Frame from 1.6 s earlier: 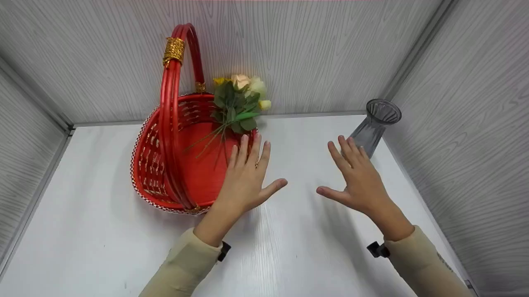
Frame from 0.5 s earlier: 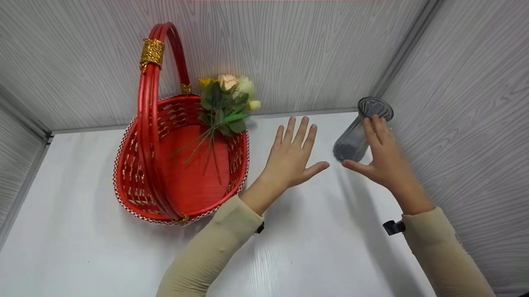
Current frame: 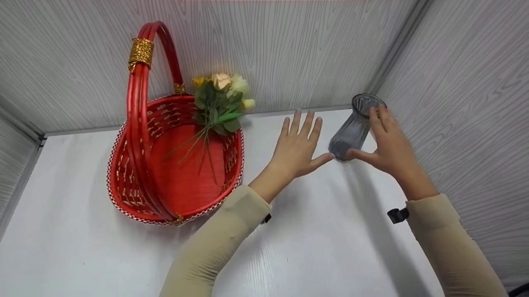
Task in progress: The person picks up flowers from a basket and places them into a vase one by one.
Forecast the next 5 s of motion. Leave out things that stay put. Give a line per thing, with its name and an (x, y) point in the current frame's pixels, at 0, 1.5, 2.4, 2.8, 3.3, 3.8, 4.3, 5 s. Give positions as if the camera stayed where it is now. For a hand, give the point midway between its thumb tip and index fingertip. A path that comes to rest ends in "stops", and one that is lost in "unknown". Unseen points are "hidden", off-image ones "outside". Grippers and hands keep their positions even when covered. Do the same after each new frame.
gray glass vase: (354, 130) (354, 130) (357, 128) (352, 131) (345, 133) (342, 135) (334, 138) (327, 138)
right hand: (357, 128) (371, 108) (370, 106) (364, 108) (358, 110) unknown

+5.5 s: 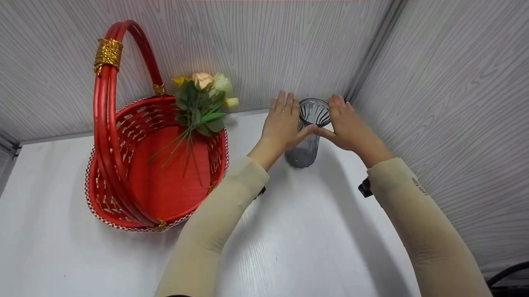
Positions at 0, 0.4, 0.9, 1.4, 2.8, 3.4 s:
gray glass vase: (308, 136) (302, 136) (296, 138) (290, 139) (270, 144) (268, 143)

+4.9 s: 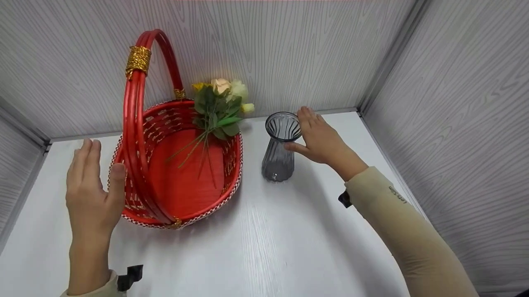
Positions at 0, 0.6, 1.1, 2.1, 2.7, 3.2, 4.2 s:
left hand: (107, 149) (124, 157) (133, 161) (131, 167) unknown

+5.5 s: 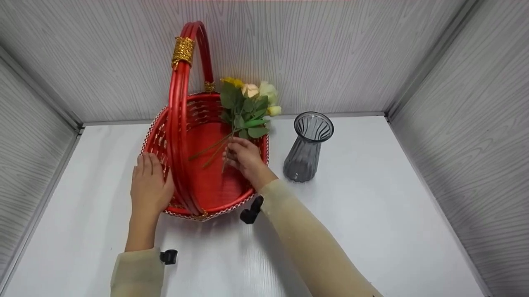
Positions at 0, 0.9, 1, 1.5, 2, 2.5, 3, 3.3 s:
peach rose: (241, 116) (241, 120) (240, 120) (239, 121) (229, 122) (232, 118) (236, 117) (250, 119)
right hand: (226, 138) (231, 137) (230, 137) (228, 138) (222, 139) (223, 136) (232, 139) (247, 143)

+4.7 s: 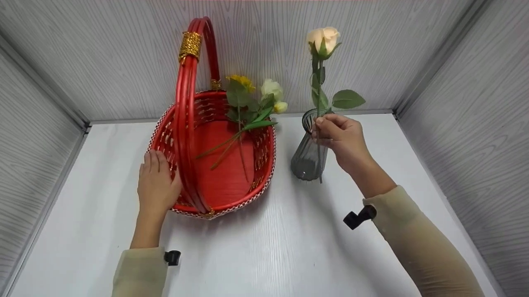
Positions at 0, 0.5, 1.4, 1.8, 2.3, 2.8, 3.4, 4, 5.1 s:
peach rose: (320, 93) (323, 67) (328, 57) (315, 69) (310, 79) (311, 93) (318, 120) stops
right hand: (311, 118) (318, 91) (319, 82) (312, 93) (308, 104) (312, 116) (318, 118) (328, 120) (253, 145)

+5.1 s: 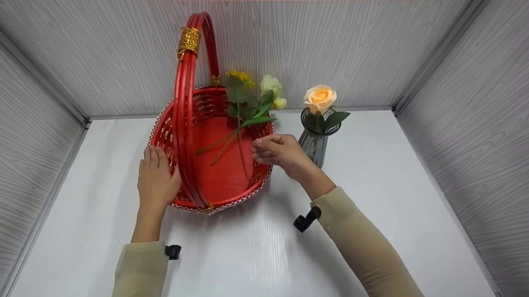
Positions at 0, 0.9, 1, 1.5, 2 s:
right hand: (252, 140) (223, 120) (222, 121) (226, 133) (226, 130)

